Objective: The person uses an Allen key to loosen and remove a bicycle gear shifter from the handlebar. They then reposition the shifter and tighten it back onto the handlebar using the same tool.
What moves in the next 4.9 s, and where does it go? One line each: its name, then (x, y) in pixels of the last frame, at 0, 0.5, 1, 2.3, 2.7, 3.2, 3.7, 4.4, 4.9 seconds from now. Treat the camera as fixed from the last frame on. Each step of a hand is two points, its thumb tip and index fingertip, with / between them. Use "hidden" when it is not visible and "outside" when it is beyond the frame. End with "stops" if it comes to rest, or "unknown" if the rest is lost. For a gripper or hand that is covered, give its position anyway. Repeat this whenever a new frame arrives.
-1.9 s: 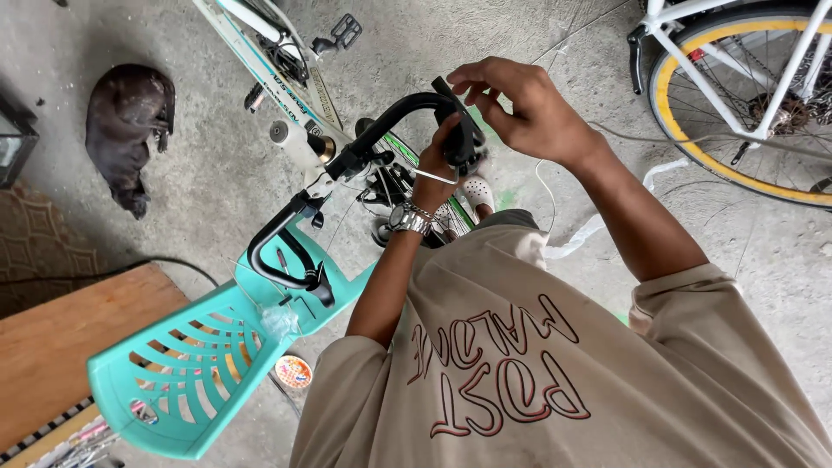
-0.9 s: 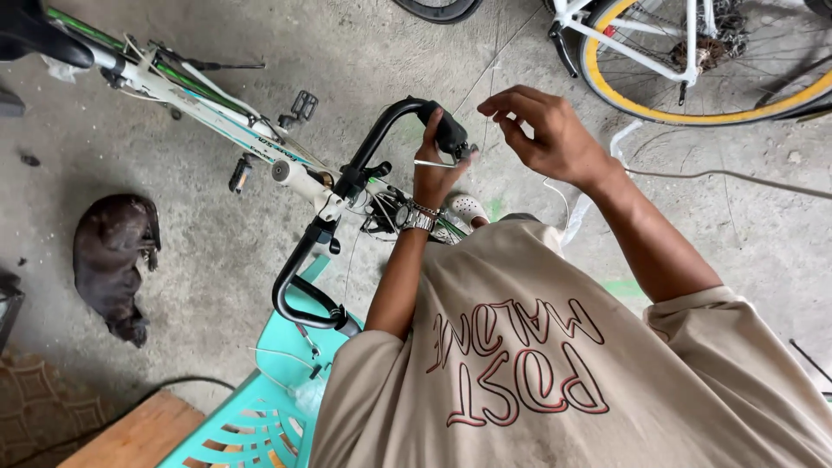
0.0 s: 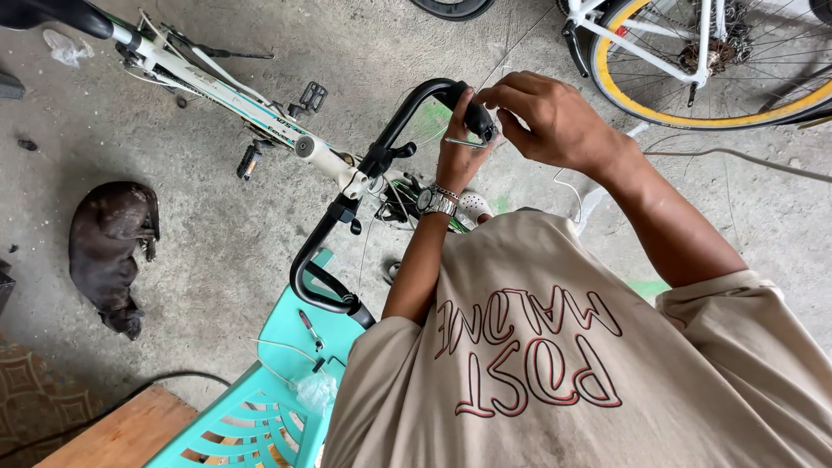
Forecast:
silver Allen key: (464, 143) (465, 144) (463, 139) hidden hidden (487, 141) (492, 143) (525, 114) (552, 91)
white and teal bicycle with black drop handlebar: (315, 151) (311, 150) (311, 144) (307, 153) (306, 151) (307, 146) (309, 146) (310, 143) (306, 133)
left hand: (501, 137)/(468, 89) (498, 136)/(466, 90) (508, 134)/(471, 83) (490, 117)/(469, 74) (485, 123)/(467, 92) (486, 121)/(468, 92) (487, 131)/(466, 96) (489, 133)/(462, 91) (498, 112)/(473, 89)
right hand: (500, 109)/(477, 99) (496, 115)/(477, 108) (446, 102)/(432, 113) (474, 142)/(475, 130) (477, 153)/(483, 119) (484, 145)/(506, 126) (491, 139)/(509, 139) (483, 145)/(497, 149) (568, 98)/(558, 127)

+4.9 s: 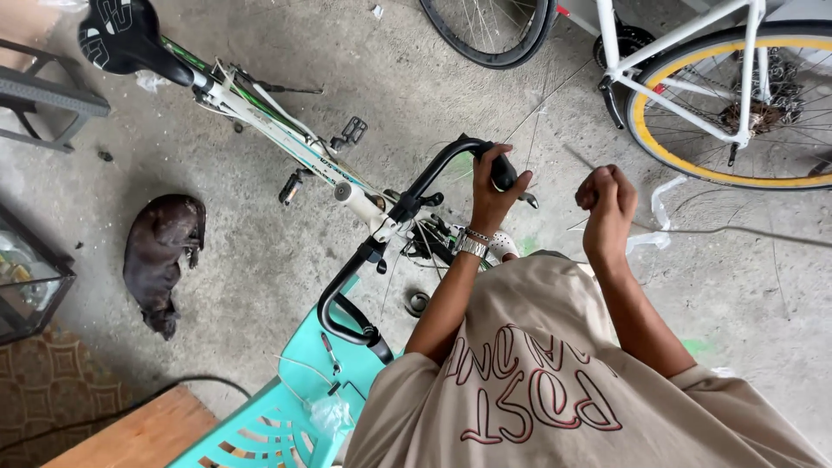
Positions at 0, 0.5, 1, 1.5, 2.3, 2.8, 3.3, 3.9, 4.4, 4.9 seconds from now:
silver Allen key: (585, 164) (587, 156) (562, 164) (570, 178) (554, 204) (519, 230) (524, 247) (508, 205) (501, 198) (503, 197)
left hand: (531, 173)/(509, 150) (526, 178)/(509, 160) (527, 187)/(511, 164) (525, 193)/(511, 168) (528, 198)/(494, 152) (529, 191)/(496, 146) (527, 204)/(495, 142) (520, 188)/(497, 146) stops
right hand: (600, 172)/(589, 197) (597, 158)/(587, 181) (564, 175)/(568, 190) (574, 190)/(575, 205) (555, 212)/(540, 220) (521, 247)/(534, 255) (523, 259)/(540, 271) (507, 213)/(523, 220) (505, 199)/(518, 205) (503, 198)/(519, 208)

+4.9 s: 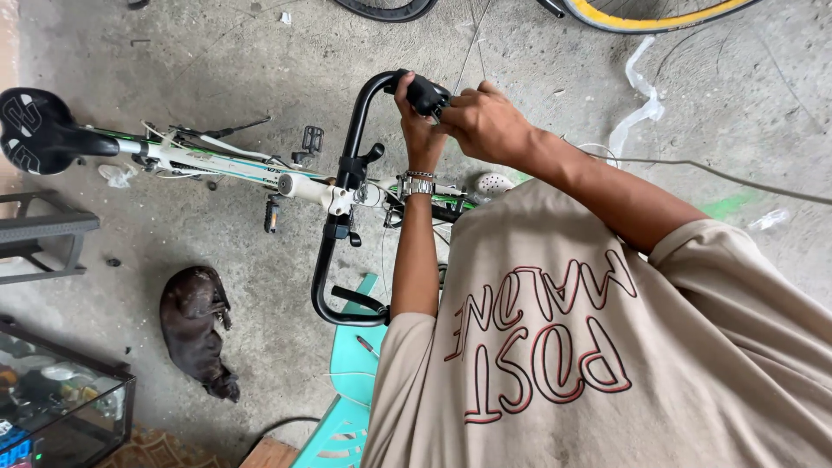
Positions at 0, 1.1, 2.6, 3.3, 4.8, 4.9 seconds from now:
left hand: (453, 111)/(410, 75) (451, 99)/(410, 72) (466, 100)/(424, 68) (462, 116)/(420, 104) (441, 132)/(470, 141) (441, 131)/(470, 143)
right hand: (437, 125)/(458, 129) (441, 117)/(453, 135) (470, 119)/(481, 120) (463, 127)/(486, 135) (470, 117)/(429, 60) (474, 122)/(424, 59)

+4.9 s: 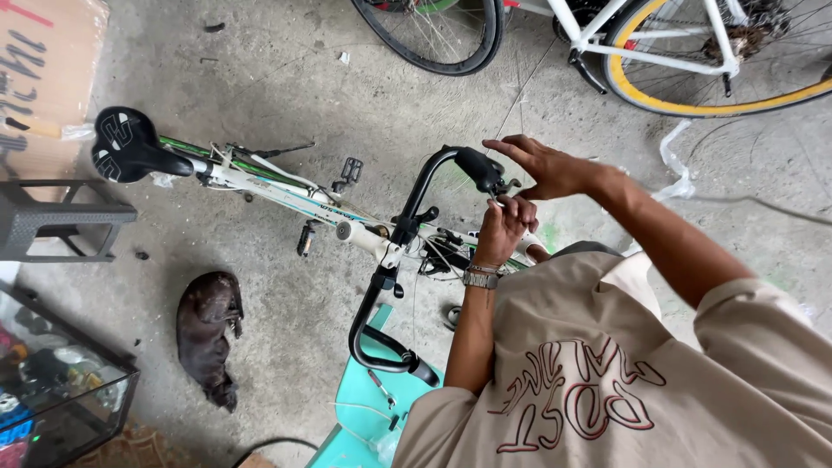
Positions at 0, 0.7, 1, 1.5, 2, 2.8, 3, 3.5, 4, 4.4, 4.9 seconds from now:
silver Allen key: (495, 203) (491, 196) (485, 195) (491, 185) (487, 190) hidden hidden hidden (499, 187) (361, 230) (354, 239)
left hand: (489, 200)/(514, 214) (491, 191)/(508, 212) (494, 187)/(503, 214) (502, 186)/(492, 218) (497, 188)/(488, 218) (482, 207)/(474, 222) (483, 207)/(474, 218) (487, 193)/(487, 209) (502, 211)/(502, 217) (373, 221)/(382, 235) (358, 236)/(374, 248)
right hand: (522, 198)/(485, 140) (500, 192)/(461, 154) (501, 193)/(462, 154) (500, 188)/(463, 152) (483, 127)/(470, 132) (454, 147)/(455, 162) (455, 145)/(455, 161) (451, 123)/(465, 136) (513, 177)/(472, 135) (474, 181)/(470, 140) (472, 176)/(468, 140)

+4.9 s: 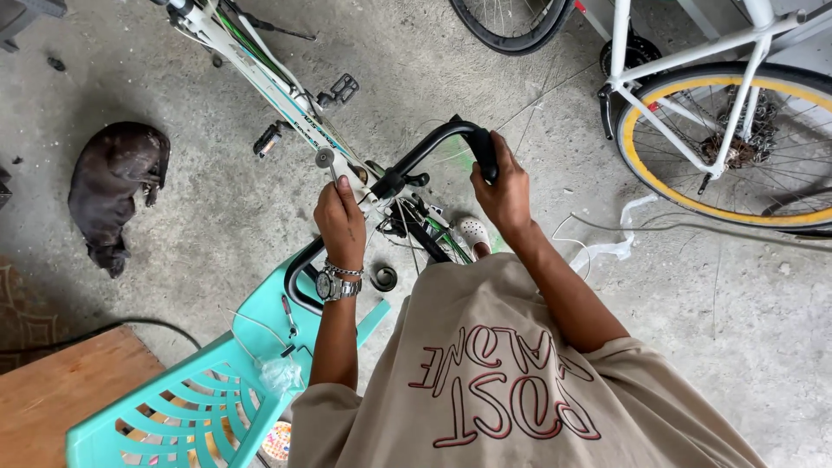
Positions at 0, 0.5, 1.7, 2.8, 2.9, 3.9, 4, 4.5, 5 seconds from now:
silver Allen key: (334, 179) (337, 178) (312, 185) (314, 183) (314, 183) (494, 159) (513, 163) (566, 100) (560, 98)
black gear shifter with brake lever: (484, 152) (495, 148) (511, 112) (503, 113) (501, 112) (504, 115) (504, 115) (504, 115) (514, 122)
left hand: (341, 179)/(350, 197) (341, 177)/(350, 197) (318, 188)/(328, 202) (322, 188)/(330, 202) (323, 188)/(330, 202) (505, 191)/(506, 186) (516, 186)/(514, 183) (508, 120)/(478, 138) (513, 126)/(505, 113)
right hand: (476, 171)/(490, 134) (488, 172)/(484, 132) (516, 96)/(507, 92) (502, 92)/(488, 85) (499, 93)/(485, 85) (518, 163)/(503, 173) (517, 173)/(508, 172) (575, 108)/(565, 117) (577, 95)/(569, 104)

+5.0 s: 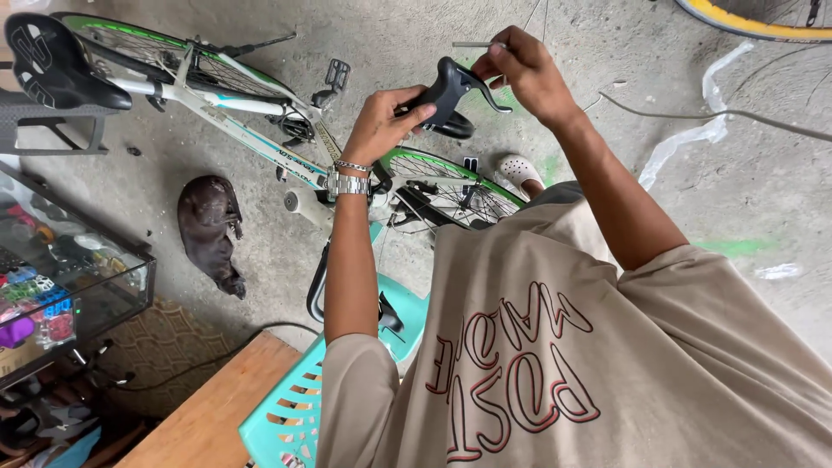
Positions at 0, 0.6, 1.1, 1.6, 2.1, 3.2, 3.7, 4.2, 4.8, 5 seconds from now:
silver Allen key: (481, 45) (471, 36) (469, 98) (458, 90) (463, 66) (449, 52) (443, 52) (446, 48) hidden hidden
black gear shifter with brake lever: (449, 88) (449, 92) (441, 120) (440, 114) (445, 103) (435, 84) (431, 81) (436, 83) (438, 71) (442, 69)
left hand: (434, 106)/(433, 85) (443, 112)/(436, 102) (415, 136)/(428, 100) (417, 130)/(426, 104) (441, 139)/(428, 106) (436, 128)/(421, 130) (430, 130)/(408, 111) (436, 127)/(413, 106) stops
right hand: (499, 34)/(496, 46) (480, 35)/(481, 54) (483, 96)/(481, 107) (447, 109)/(467, 99) (453, 85)/(474, 80) (433, 53)/(448, 65) (423, 51)/(443, 63) (439, 47)/(454, 59) (437, 38)/(447, 55) (443, 41)/(442, 55)

